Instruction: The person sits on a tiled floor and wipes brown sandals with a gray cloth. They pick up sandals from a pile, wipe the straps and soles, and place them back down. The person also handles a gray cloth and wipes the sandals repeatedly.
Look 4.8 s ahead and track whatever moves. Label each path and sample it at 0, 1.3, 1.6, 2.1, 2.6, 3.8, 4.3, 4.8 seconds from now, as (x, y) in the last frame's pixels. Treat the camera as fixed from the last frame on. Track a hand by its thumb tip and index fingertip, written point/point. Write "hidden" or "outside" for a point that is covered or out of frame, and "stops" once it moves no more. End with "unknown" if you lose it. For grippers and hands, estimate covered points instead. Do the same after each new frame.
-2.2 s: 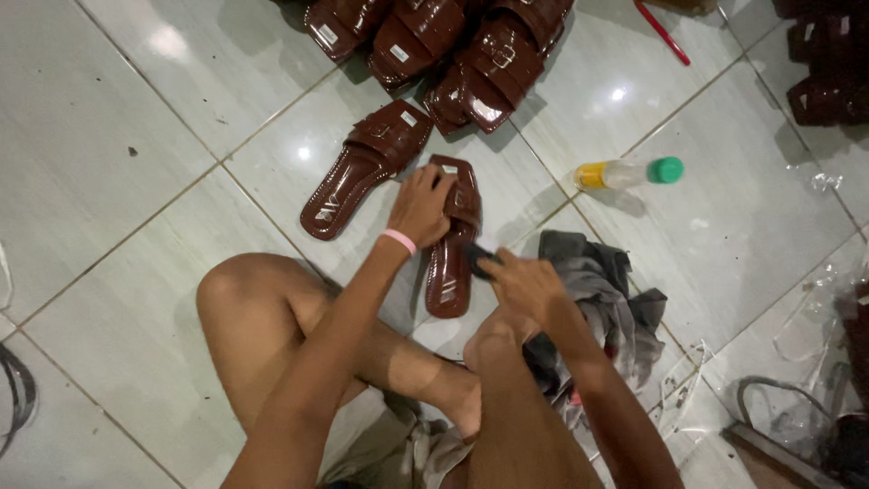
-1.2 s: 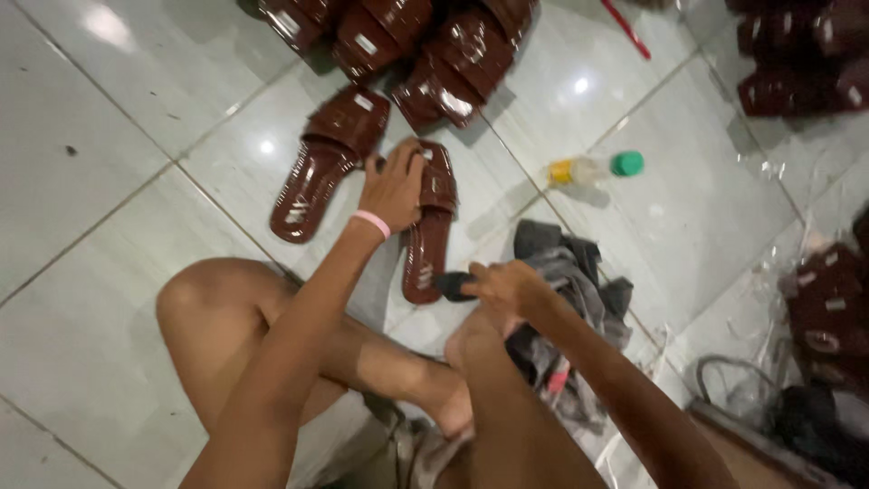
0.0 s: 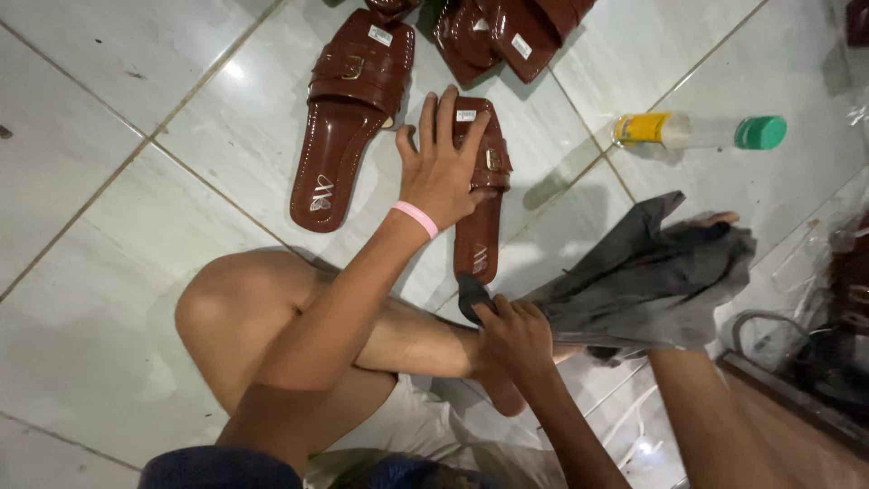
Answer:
brown buckled sandal: (479, 194) (478, 199) (482, 204) (483, 209) (483, 206) (485, 213) (483, 222) (483, 224)
gray cloth: (645, 283) (652, 289) (657, 293) (657, 282) (650, 285) (653, 278) (660, 271) (658, 272)
left hand: (489, 198)/(484, 110) (489, 211)/(478, 123) (495, 217)/(484, 122) (480, 217)/(482, 130) (473, 227)/(478, 122) (464, 215)/(480, 161) (459, 220)/(474, 174) (459, 224)/(472, 174)
right hand: (489, 325)/(482, 311) (470, 306)/(465, 283) (504, 326)/(513, 313) (471, 264)/(477, 239) (480, 285)/(483, 264) (478, 237)/(489, 216) (500, 198)/(511, 194) (524, 252)/(532, 231)

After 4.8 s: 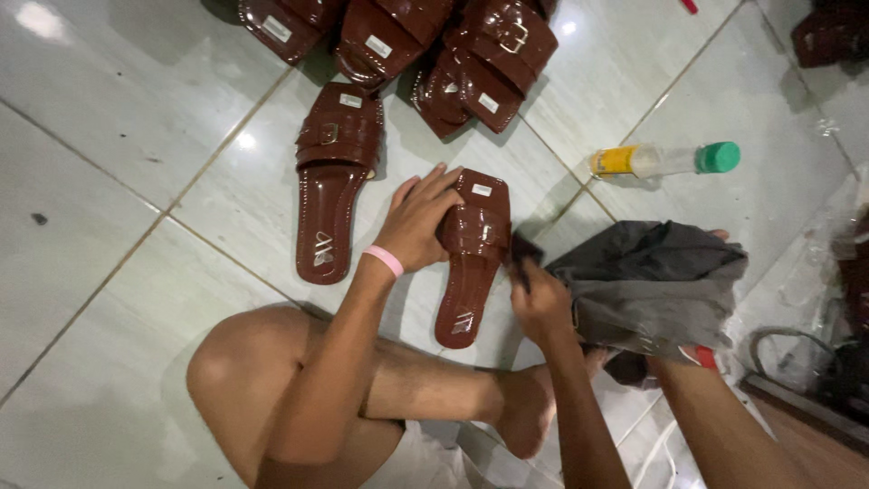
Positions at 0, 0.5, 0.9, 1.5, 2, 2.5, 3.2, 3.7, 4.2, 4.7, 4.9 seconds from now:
brown buckled sandal: (474, 257) (471, 257) (445, 234) (382, 260) (322, 236) (319, 219) stops
brown buckled sandal: hidden hidden hidden hidden hidden outside (527, 11) outside (478, 250) stops
brown buckled sandal: (511, 41) (511, 41) (511, 41) (511, 41) (511, 41) (506, 16) (522, 74) (615, 101) (475, 287) (464, 302) (467, 298)
brown buckled sandal: (441, 95) (441, 95) (441, 95) (441, 95) (441, 95) (441, 95) (435, 175) (465, 184) stops
brown buckled sandal: hidden hidden hidden hidden hidden hidden (530, 124) (501, 126) stops
gray cloth: (649, 289) (650, 286) (645, 282) (665, 285) (681, 261) (683, 265) (684, 262) (676, 259) (667, 253) (677, 267) (660, 292)
clear bottle with green cap and yellow label: (663, 160) (663, 160) (663, 160) (663, 160) (663, 160) (663, 160) (656, 175) (713, 185) (724, 178) (668, 168) (668, 168)
left hand: (452, 258)/(459, 211) (448, 255)/(455, 210) (460, 240)/(506, 211) (444, 322)/(424, 245) (311, 264)/(346, 202) (513, 96)/outside (522, 142)/(463, 50) (541, 194)/(487, 114) (461, 345)/(422, 276) (448, 283)/(440, 219) (460, 270)/(455, 235)
right hand: (518, 281)/(524, 260) (508, 276)/(515, 276) (529, 282)/(542, 277) (586, 253)/(610, 255) (670, 181)/(745, 190) (637, 151)/(703, 160) (636, 173)/(668, 170) (753, 203)/(754, 206) (768, 202)/(776, 213) (659, 182)/(688, 196) (524, 306)/(558, 273)

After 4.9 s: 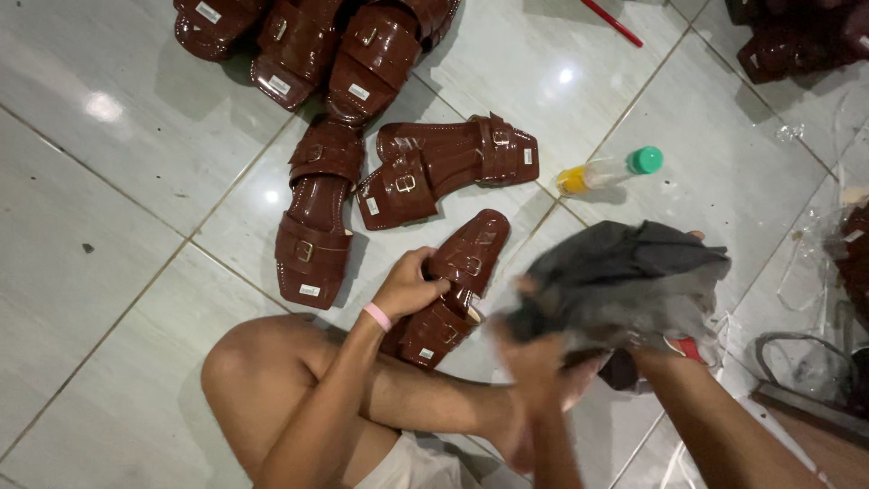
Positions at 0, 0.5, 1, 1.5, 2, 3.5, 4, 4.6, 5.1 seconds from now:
brown buckled sandal: (464, 261) (453, 254) (450, 245) (449, 252) (449, 252) (422, 237) (441, 248) (447, 267) (448, 273)
brown buckled sandal: (448, 302) (435, 308) (450, 305) (449, 309) (447, 312) (522, 308) (536, 278) stops
gray cloth: (622, 285) (618, 296) (618, 301) (621, 308) (617, 311) (639, 299) (637, 307) stops
left hand: (447, 283)/(442, 252) (455, 267)/(441, 218) (455, 260)/(433, 214) (452, 265)/(430, 222) (452, 266)/(429, 221) (378, 208)/(436, 214) (403, 215)/(443, 215) (423, 226)/(453, 237) (432, 229)/(453, 247)
right hand: (500, 307)/(529, 275) (446, 347)/(459, 324) (504, 352)/(506, 357) (464, 389)/(459, 372) (467, 391)/(462, 372) (534, 338)/(562, 341) (469, 309)/(482, 303) (468, 334)/(467, 310) (474, 389)/(463, 361)

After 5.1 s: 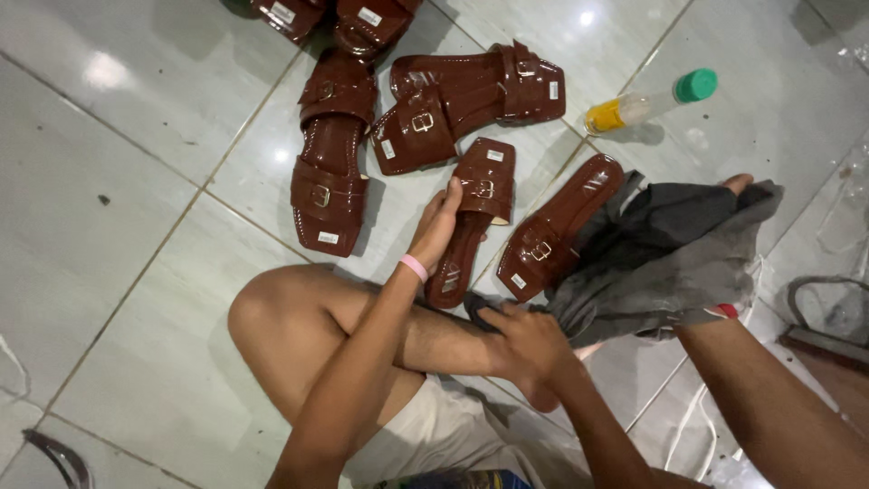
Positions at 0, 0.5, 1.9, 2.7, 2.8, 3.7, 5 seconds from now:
brown buckled sandal: (470, 221) (474, 224) (477, 233) (487, 236) (487, 235) (490, 236) (474, 226)
left hand: (454, 176)/(474, 196) (462, 189)/(473, 194) (452, 186)/(477, 193) (461, 188)/(496, 187) (463, 188)/(498, 182) (501, 226)/(504, 201) (490, 254)/(493, 231)
right hand: (496, 336)/(485, 309) (474, 282)/(469, 255) (513, 304)/(517, 285) (524, 244)/(528, 244) (521, 245)/(526, 240) (499, 276)/(506, 264) (519, 273)/(526, 270)

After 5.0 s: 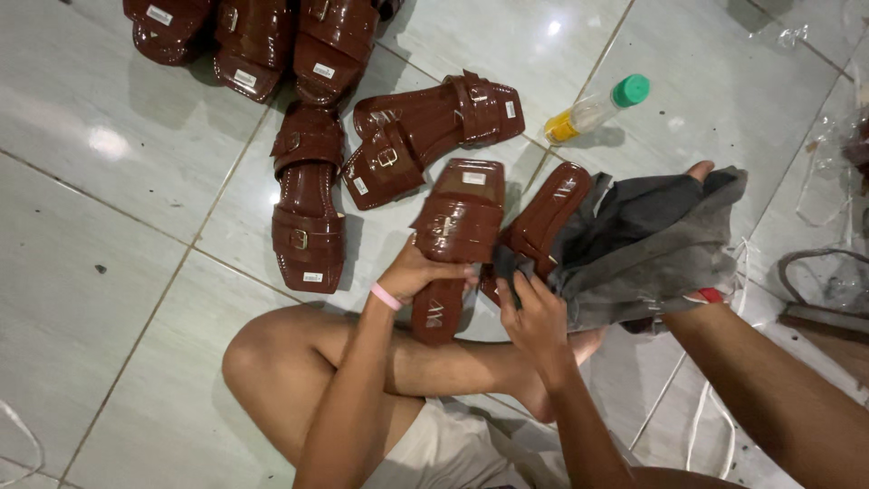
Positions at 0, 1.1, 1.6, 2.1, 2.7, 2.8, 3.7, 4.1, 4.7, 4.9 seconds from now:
brown buckled sandal: (452, 247) (458, 248) (458, 246) (457, 247) (468, 249) (467, 248) (462, 251) (458, 249) (431, 239) (415, 236)
brown buckled sandal: (540, 228) (540, 228) (540, 228) (540, 228) (540, 228) (540, 228) (540, 228) (540, 228) (521, 242) (476, 272)
left hand: (470, 272)/(471, 249) (471, 281)/(473, 259) (475, 276)/(476, 260) (471, 283)/(473, 252) (474, 283)/(474, 253) (472, 279)/(474, 252) (470, 278)/(473, 262) (472, 281)/(473, 266) (467, 255)/(427, 210) (442, 241)/(393, 206)
right hand: (504, 285)/(511, 282) (489, 290)/(496, 281) (504, 284)/(511, 263) (489, 285)/(497, 276) (494, 279)/(500, 268) (497, 268)/(505, 258) (508, 217)/(514, 199) (520, 205)/(524, 189) (525, 261)/(539, 244) (565, 236)/(561, 234)

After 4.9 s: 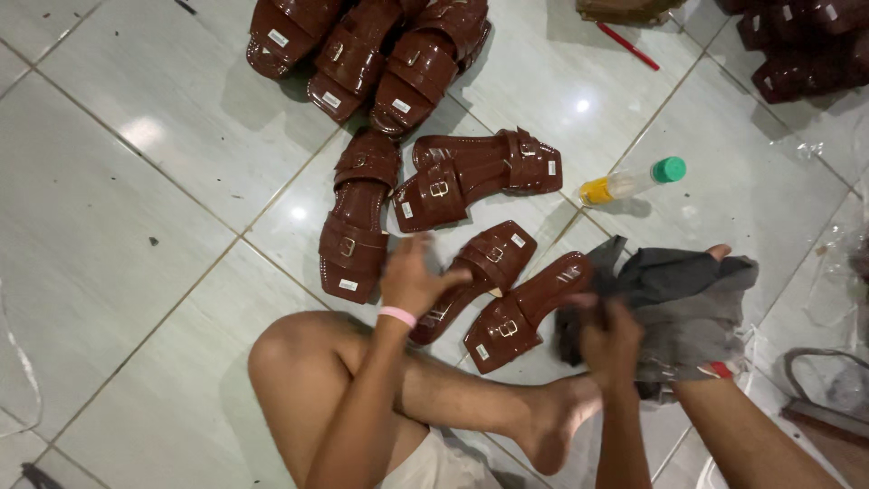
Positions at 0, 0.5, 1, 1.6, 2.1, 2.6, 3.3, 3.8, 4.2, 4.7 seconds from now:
brown buckled sandal: (354, 236) (339, 236) (318, 234) stops
brown buckled sandal: (452, 186) (458, 190) (429, 168) (392, 239) (473, 280) (470, 291) stops
gray cloth: (672, 310) (684, 275) (685, 274) (677, 297) (698, 281) (678, 305) (682, 302) stops
clear bottle with green cap and yellow label: (630, 182) (624, 186) (644, 188) (770, 242) (640, 209) (639, 219) stops
left hand: (470, 281)/(429, 240) (437, 231)/(398, 215) (363, 202)/(352, 189) (331, 179)/(342, 173) (474, 221)/(483, 210) (477, 231)/(488, 236) (480, 236)/(492, 240) stops
right hand: (587, 297)/(583, 295) (635, 197)/(684, 181) (657, 192)/(718, 196) (768, 248)/(742, 233) (663, 205)/(708, 208) (556, 301)/(543, 285) (559, 277)/(538, 267) (557, 281)/(543, 271) (567, 303)/(569, 283) (555, 285)/(538, 278)

